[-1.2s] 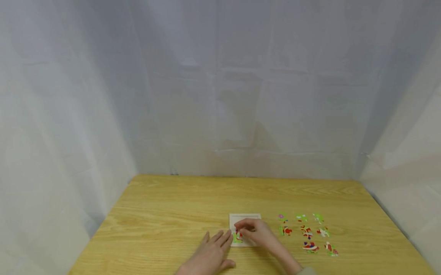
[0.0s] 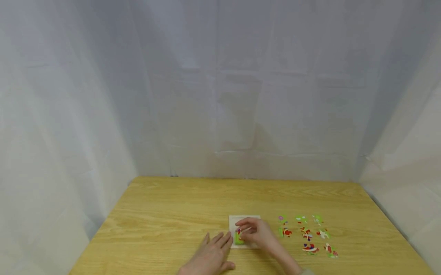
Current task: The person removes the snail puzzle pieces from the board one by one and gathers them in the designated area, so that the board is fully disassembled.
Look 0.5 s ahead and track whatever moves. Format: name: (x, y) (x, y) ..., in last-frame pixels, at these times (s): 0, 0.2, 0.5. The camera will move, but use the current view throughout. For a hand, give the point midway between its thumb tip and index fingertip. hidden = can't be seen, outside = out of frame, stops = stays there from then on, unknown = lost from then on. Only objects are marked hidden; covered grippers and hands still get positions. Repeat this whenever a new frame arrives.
green corner puzzle piece with red patch: (239, 238) (244, 234) (252, 230)
right hand: (232, 228) (237, 225) (244, 221)

